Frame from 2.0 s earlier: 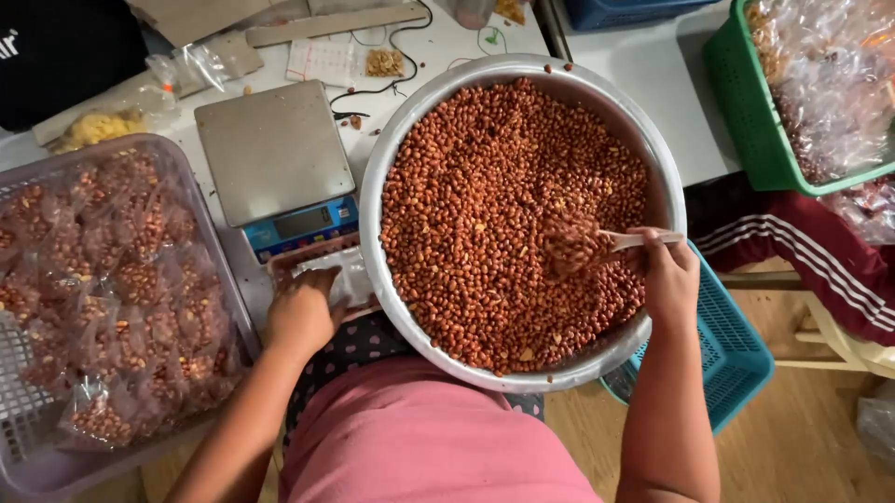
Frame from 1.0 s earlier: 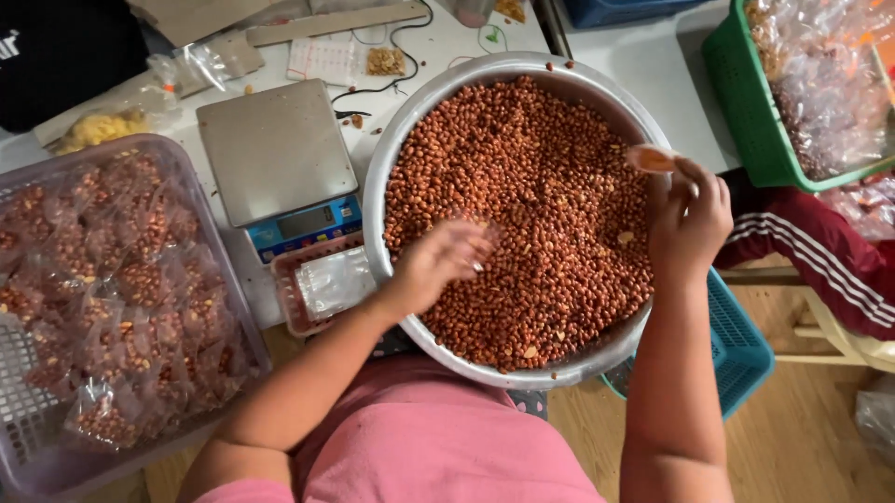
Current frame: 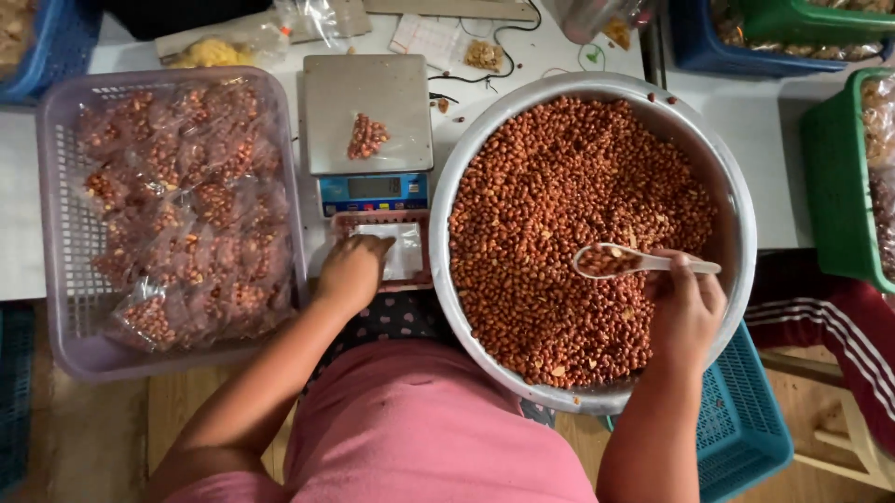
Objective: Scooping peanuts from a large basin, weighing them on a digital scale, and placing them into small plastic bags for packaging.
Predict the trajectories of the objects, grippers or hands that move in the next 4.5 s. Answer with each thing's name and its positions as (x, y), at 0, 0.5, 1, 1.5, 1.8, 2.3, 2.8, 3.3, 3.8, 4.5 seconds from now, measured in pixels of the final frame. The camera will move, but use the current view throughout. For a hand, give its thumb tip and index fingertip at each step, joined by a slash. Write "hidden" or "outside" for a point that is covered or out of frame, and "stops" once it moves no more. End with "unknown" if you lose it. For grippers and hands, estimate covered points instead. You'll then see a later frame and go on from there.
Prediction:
white plastic spoon: (638, 261) (635, 241) (685, 261) (672, 272) (668, 270) (647, 265) (673, 283) (654, 274) (641, 273) (677, 289)
small clear plastic bag: (369, 138) (369, 138) (369, 138) (372, 135) (421, 159) (547, 283) (364, 142) (365, 132) (365, 132) (346, 123)
small clear plastic bag: (385, 251) (518, 255) (493, 219) (363, 104) (366, 103) (366, 103) (366, 103) (472, 174) (538, 285) (354, 140)
left hand: (383, 260)/(391, 244) (519, 280)/(521, 263) (500, 220)/(512, 229) (390, 165)/(393, 140) (415, 143)/(420, 139) (543, 315)/(567, 267) (385, 161)/(394, 150) (444, 153)/(451, 144) (533, 317)/(556, 266) (381, 153)/(386, 139)
right hand: (680, 258)/(662, 253) (686, 237)/(661, 229) (717, 270)/(709, 258) (717, 275)/(695, 270) (713, 274)/(692, 265) (696, 270)/(675, 256) (713, 286)/(694, 280) (690, 278)/(671, 272) (687, 272)/(664, 263) (722, 294)/(700, 285)

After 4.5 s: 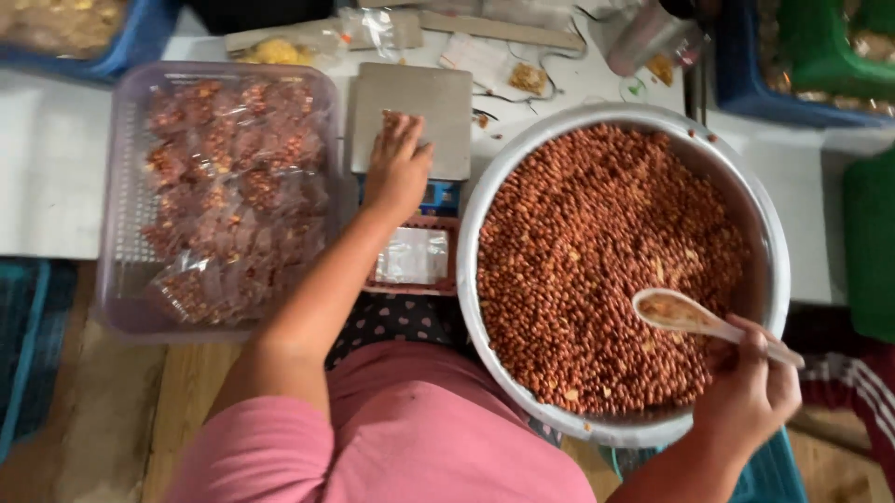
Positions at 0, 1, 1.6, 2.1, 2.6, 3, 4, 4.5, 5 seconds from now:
white plastic spoon: (708, 324) (729, 327) (715, 301) (703, 304) (651, 292) (757, 294) (666, 290) (635, 277) (708, 284)
small clear plastic bag: (396, 129) (173, 143) hidden hidden hidden hidden hidden hidden hidden
small clear plastic bag: (401, 145) (185, 156) hidden hidden hidden hidden hidden hidden hidden
small clear plastic bag: hidden hidden hidden (431, 237) (569, 300) (551, 248) (418, 149) stops
small clear plastic bag: hidden hidden hidden hidden hidden hidden (434, 236) (558, 290) (528, 201)
left hand: (425, 160)/(431, 148) (206, 147)/(160, 115) (413, 267)/(406, 261) (423, 236)/(436, 240) (573, 323)/(575, 303) (555, 239)/(567, 241) (426, 229)/(438, 231) (563, 316)/(562, 293) (529, 198)/(541, 202)
right hand: (754, 334)/(733, 322) (778, 330)/(758, 330) (734, 308)/(721, 299) (745, 306)/(724, 296) (686, 305)/(670, 311) (775, 304)/(776, 306) (711, 288)/(687, 281) (670, 283)/(652, 291) (757, 288)/(731, 279)

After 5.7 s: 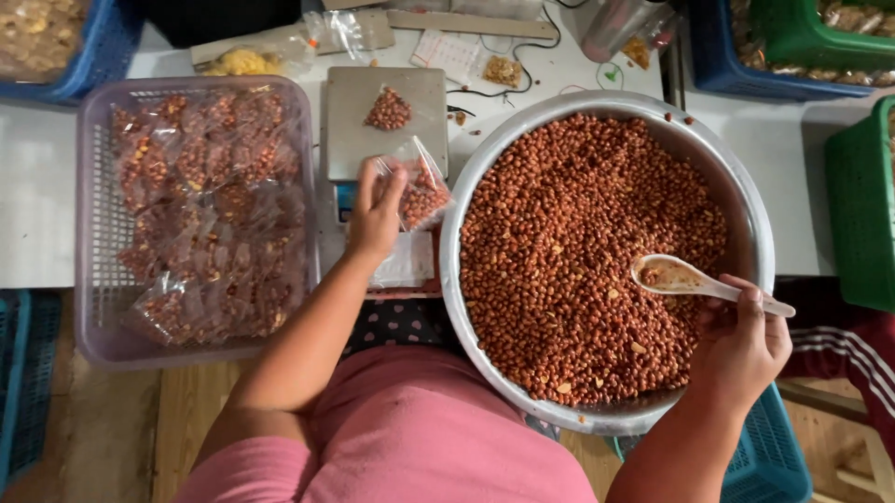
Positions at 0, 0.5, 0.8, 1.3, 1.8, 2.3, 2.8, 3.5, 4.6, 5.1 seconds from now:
white plastic spoon: (705, 285) (717, 304) (719, 312) (711, 313) (716, 316) (719, 318) (728, 327) (730, 328) (714, 325) (716, 298)
small clear plastic bag: (417, 187) (518, 285) (508, 276) (412, 118) (385, 128) (385, 128) (385, 128) (504, 251) (381, 134) (276, 189)
small clear plastic bag: (389, 110) (389, 110) (389, 110) (389, 110) (524, 265) (529, 296) (370, 99) (367, 96) (352, 119) (261, 180)
left hand: (400, 173)/(399, 173) (527, 262)/(548, 263) (520, 253)/(530, 275) (442, 132)/(423, 93) (527, 256)/(543, 234) (537, 262)/(554, 279) (422, 157)/(404, 120) (514, 241)/(537, 214) (386, 129)/(397, 103) (307, 187)/(284, 168)
right hand: (755, 290)/(727, 282) (768, 312)/(740, 304) (768, 321)/(740, 311) (761, 323)/(735, 313) (766, 325)/(739, 316) (769, 328)/(742, 317) (777, 339)/(749, 328) (781, 341)/(754, 330) (760, 330)/(747, 329) (761, 303)/(739, 296)

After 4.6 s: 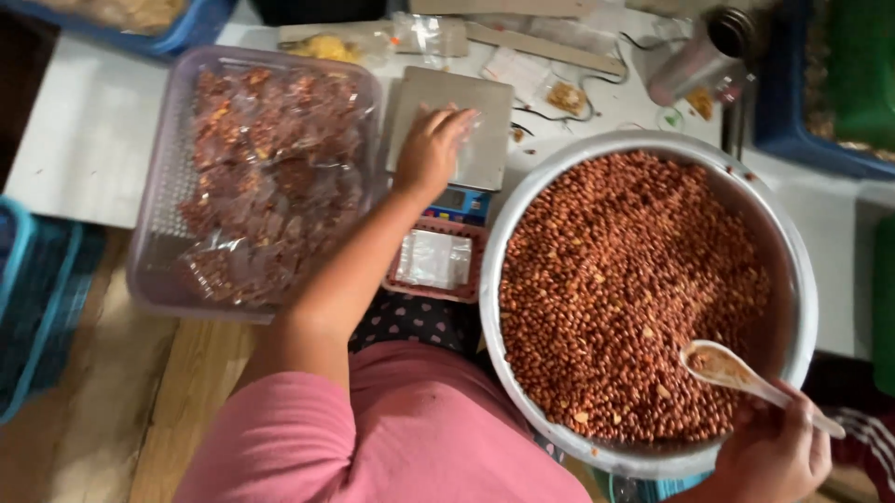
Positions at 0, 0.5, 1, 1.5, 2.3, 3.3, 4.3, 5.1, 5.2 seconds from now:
white plastic spoon: (752, 384) (758, 358) (737, 327) (732, 333) (770, 316) (706, 323) (758, 331) (749, 358) (759, 358)
small clear plastic bag: (450, 137) (339, 171) hidden hidden hidden hidden hidden hidden hidden
small clear plastic bag: (434, 117) (334, 160) hidden hidden hidden hidden hidden hidden hidden
small clear plastic bag: hidden hidden (442, 252) (502, 230) (605, 274) (470, 150) (470, 150) (382, 154) (287, 152)
small clear plastic bag: hidden hidden hidden hidden hidden (438, 255) (577, 277) (427, 119) (427, 119)
left hand: (455, 133)/(471, 110) (367, 175)/(350, 153) (424, 278)/(442, 258) (504, 233)/(507, 232) (601, 267)/(620, 268) (439, 244)/(441, 244) (590, 279)/(602, 283) (360, 137)/(372, 134) (297, 150)/(306, 145)
right hand: (802, 399)/(788, 395) (806, 371)/(783, 360) (765, 322)/(746, 324) (779, 339)/(754, 329) (794, 322)/(776, 319) (758, 328)/(737, 322) (816, 357)/(795, 341) (786, 376)/(775, 357) (805, 370)/(784, 358)

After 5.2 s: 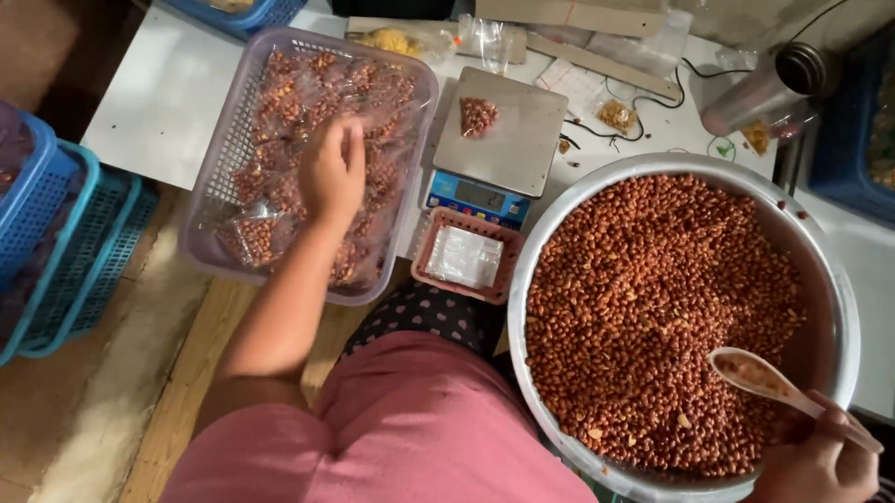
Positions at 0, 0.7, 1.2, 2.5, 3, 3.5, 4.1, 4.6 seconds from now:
white plastic spoon: (786, 393) (755, 377) (741, 365) (750, 334) (764, 343) (768, 388) (768, 408) (769, 414)
small clear plastic bag: (477, 117) (477, 117) (477, 117) (477, 117) (477, 117) (477, 117) (592, 312) (595, 321)
small clear plastic bag: hidden (472, 251) (546, 253) (625, 317) (630, 314) (494, 135) (509, 137) (509, 137)
left hand: (354, 128)/(362, 125) (483, 267)/(469, 267) (561, 240)/(562, 257) (631, 329)/(632, 323) (632, 323)/(646, 315) (527, 157)/(503, 107) (604, 302)/(623, 289) (602, 304)/(630, 305)
right hand: (835, 411)/(814, 396) (777, 376)/(759, 382) (792, 376)/(768, 363) (813, 350)/(782, 334) (793, 381)/(771, 356) (815, 423)/(803, 404) (816, 446)/(801, 427) (819, 454)/(800, 442)

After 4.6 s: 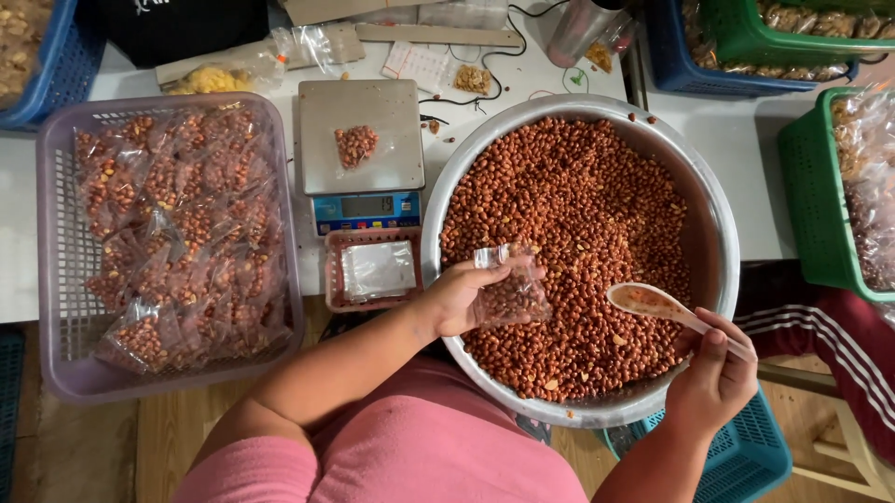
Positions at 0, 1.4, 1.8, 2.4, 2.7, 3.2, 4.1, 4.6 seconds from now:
white plastic spoon: (674, 312) hidden (703, 274) (659, 277) (646, 275) (580, 265) (671, 300) (665, 293)
small clear plastic bag: (510, 286) (336, 122) (336, 122) (336, 122) (336, 122) (336, 122) (335, 147) (171, 235)
small clear plastic bag: (357, 145) (203, 186) (180, 203) hidden hidden hidden hidden hidden
small clear plastic bag: hidden hidden hidden (378, 264) (399, 230) (526, 272) (364, 149) (339, 156)
left hand: (507, 271)/(533, 261) (213, 177)/(215, 168) (245, 219)/(199, 185) (369, 271)/(374, 260) (404, 221)/(406, 222) (534, 299)/(532, 265) (349, 147)/(326, 118) (203, 233)/(155, 219)

